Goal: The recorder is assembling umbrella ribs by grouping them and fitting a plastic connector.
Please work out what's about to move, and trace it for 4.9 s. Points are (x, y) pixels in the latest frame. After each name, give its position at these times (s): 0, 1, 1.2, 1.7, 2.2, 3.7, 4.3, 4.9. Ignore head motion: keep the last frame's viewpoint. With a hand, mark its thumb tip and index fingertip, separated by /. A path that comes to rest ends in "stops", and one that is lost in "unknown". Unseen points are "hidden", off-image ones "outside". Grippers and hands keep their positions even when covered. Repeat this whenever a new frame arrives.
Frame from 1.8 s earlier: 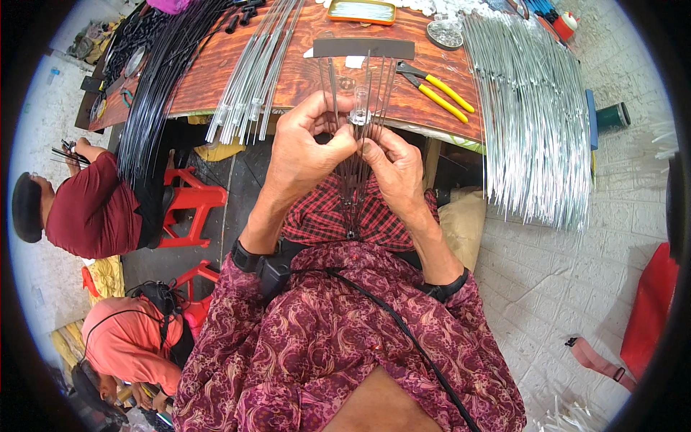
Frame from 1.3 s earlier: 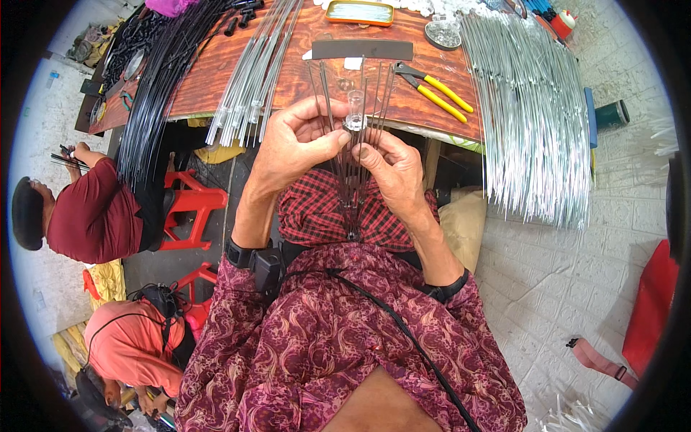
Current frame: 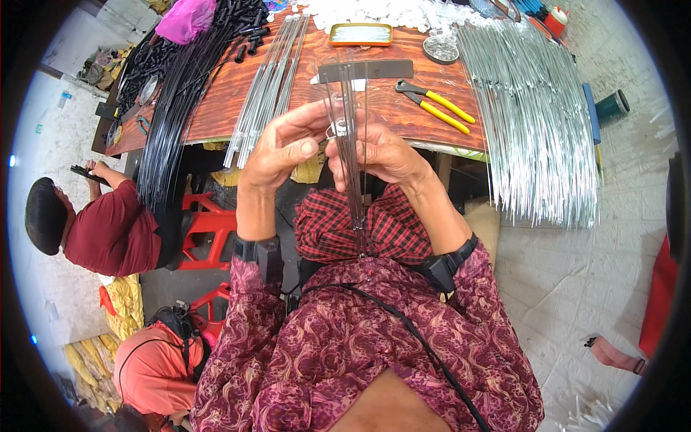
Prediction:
dark umbrella rib bundle with clear plastic connector: (350, 151) (311, 163) (308, 161) (301, 169) (302, 166) (318, 159) stops
left hand: (315, 146)/(337, 95) (299, 165)/(294, 134) (296, 168)/(290, 136) (289, 170)/(286, 140) (290, 169)/(293, 145) (309, 158)/(304, 126) (310, 151)/(303, 120) (309, 157)/(300, 125)
right hand: (357, 148)/(327, 153) (347, 152)/(322, 164) (330, 162)/(320, 140) (323, 165)/(328, 153) (315, 174)/(325, 162) (331, 159)/(343, 156) stops

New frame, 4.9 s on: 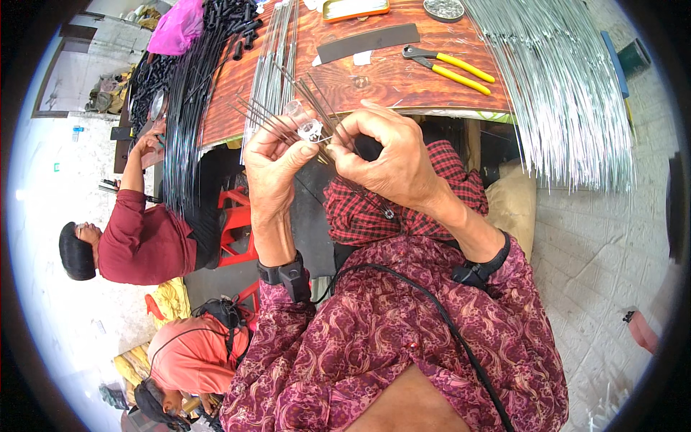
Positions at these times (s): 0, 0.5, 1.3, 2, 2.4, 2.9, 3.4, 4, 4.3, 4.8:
dark umbrella rib bundle with clear plastic connector: (325, 147) (324, 147) (325, 146) (325, 145) (322, 146) (328, 142) (332, 141) (334, 139) (330, 136) (331, 133)
left hand: (316, 147)/(301, 114) (315, 147)/(301, 114) (314, 148)/(302, 113) (319, 152)/(289, 117) (318, 144)/(303, 109) (322, 139)/(304, 114) (330, 139)/(312, 111) (331, 132)/(317, 101) (325, 125)/(310, 96) (330, 130)/(314, 103)
right hand: (339, 148)/(347, 140) (335, 151)/(347, 141) (337, 151)/(343, 134) (339, 145)/(347, 131) (338, 147)/(341, 137) (343, 139)/(348, 131) (346, 141)/(352, 132) (337, 134)/(342, 109) (342, 127)/(322, 114) (348, 112)/(317, 146)

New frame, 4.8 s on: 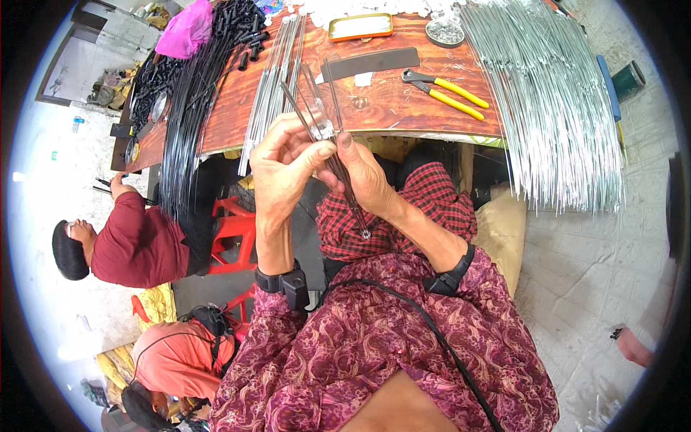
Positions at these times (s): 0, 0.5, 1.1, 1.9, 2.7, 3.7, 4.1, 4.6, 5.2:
dark umbrella rib bundle with clear plastic connector: (331, 151) (334, 146) (339, 132) (347, 135) (352, 131) (332, 135) (335, 144) (314, 144) (321, 143)
left hand: (330, 148)/(318, 121) (326, 139)/(320, 113) (339, 131)/(349, 116) (351, 138)/(355, 121) (358, 135)/(358, 116) (334, 132)/(348, 118) (324, 122)/(345, 109) (293, 125)/(322, 105) (299, 120)/(326, 96)
right hand: (349, 132)/(317, 162) (352, 132)/(325, 160) (354, 125)/(325, 136) (371, 137)/(367, 122) (375, 130)/(379, 121) (346, 134)/(354, 134) (351, 123)/(354, 125) (328, 154)/(333, 143) (329, 140)/(336, 135)

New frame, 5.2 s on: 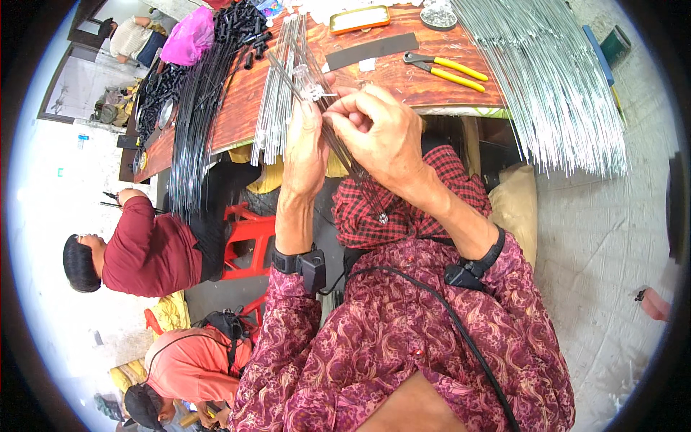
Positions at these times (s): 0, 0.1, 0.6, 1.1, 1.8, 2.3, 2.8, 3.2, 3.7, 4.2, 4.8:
dark umbrella rib bundle with clear plastic connector: (327, 121) (330, 122) (338, 140) (342, 146) (316, 132) (322, 125) (328, 128) (330, 131) (324, 134) stops
left hand: (303, 98)/(329, 77) (306, 93)/(327, 77) (308, 89)/(328, 75) (276, 91)/(317, 73) (288, 105)/(307, 84) (301, 104)/(318, 84) (306, 105)/(321, 87) (311, 110)/(327, 89) (307, 118)/(322, 88) (313, 117)/(323, 89) (317, 120)/(324, 90)
right hand: (335, 117)/(341, 112) (336, 110)/(343, 104) (332, 108)/(342, 105) (337, 108)/(345, 103) (330, 127)/(329, 114) (342, 127)/(336, 105) (346, 127)/(340, 106) (342, 129)/(342, 115) stops

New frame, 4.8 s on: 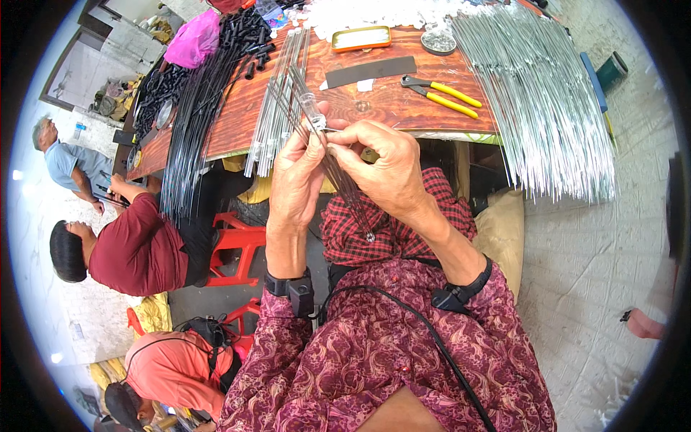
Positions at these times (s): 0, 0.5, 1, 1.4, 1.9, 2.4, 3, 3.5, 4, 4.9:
dark umbrella rib bundle with clear plastic connector: (327, 151) (326, 153) (310, 154) (299, 154) (291, 152) (325, 141) (303, 143) (303, 144) (293, 149) (288, 156)
left hand: (320, 136)/(326, 109) (322, 142)/(324, 114) (313, 142)/(306, 107) (305, 151)/(296, 124) (295, 145)/(294, 124) (328, 149)/(327, 117) (309, 142)/(312, 114) (305, 140)/(311, 115) (295, 143)/(298, 118) (283, 147)/(290, 121)
right hand: (338, 148)/(339, 139) (336, 151)/(342, 144) (323, 153)/(332, 148) (314, 157)/(323, 152) (309, 153)/(319, 148) (338, 140)/(341, 128) (349, 128)/(351, 122) (562, 347)/(555, 333) (530, 202)/(508, 186) (323, 157)/(305, 139)

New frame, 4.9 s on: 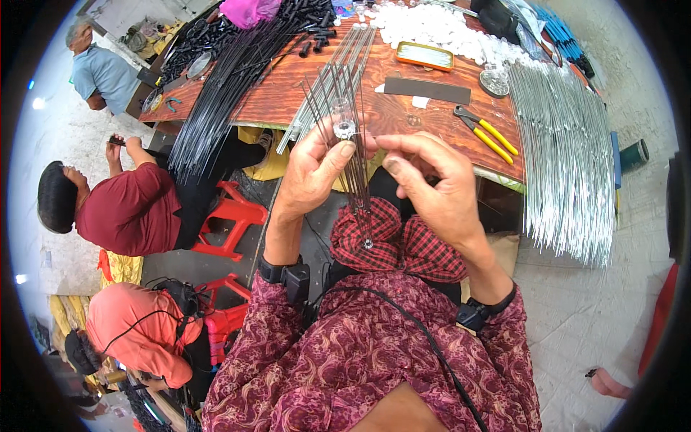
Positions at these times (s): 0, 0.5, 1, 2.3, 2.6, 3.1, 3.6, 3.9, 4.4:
dark umbrella rib bundle with clear plastic connector: (351, 154) (363, 154) (363, 152) (354, 155) (352, 156) (360, 162) (365, 158) stops
left hand: (352, 144)/(361, 120) (368, 149)/(371, 123) (368, 143)/(372, 125) (352, 147)/(358, 125) (355, 142)/(359, 119) (360, 147)/(365, 123) (368, 148)/(369, 128) (368, 151)/(367, 131) (365, 154)/(370, 129)
right hand: (395, 168)/(384, 146) (390, 152)/(391, 136) (527, 246)/(537, 253) (514, 229)/(515, 219) (488, 199)/(488, 186) (395, 169)/(404, 138) (371, 155)/(387, 140) (383, 145)/(382, 138) (388, 135)/(383, 134)

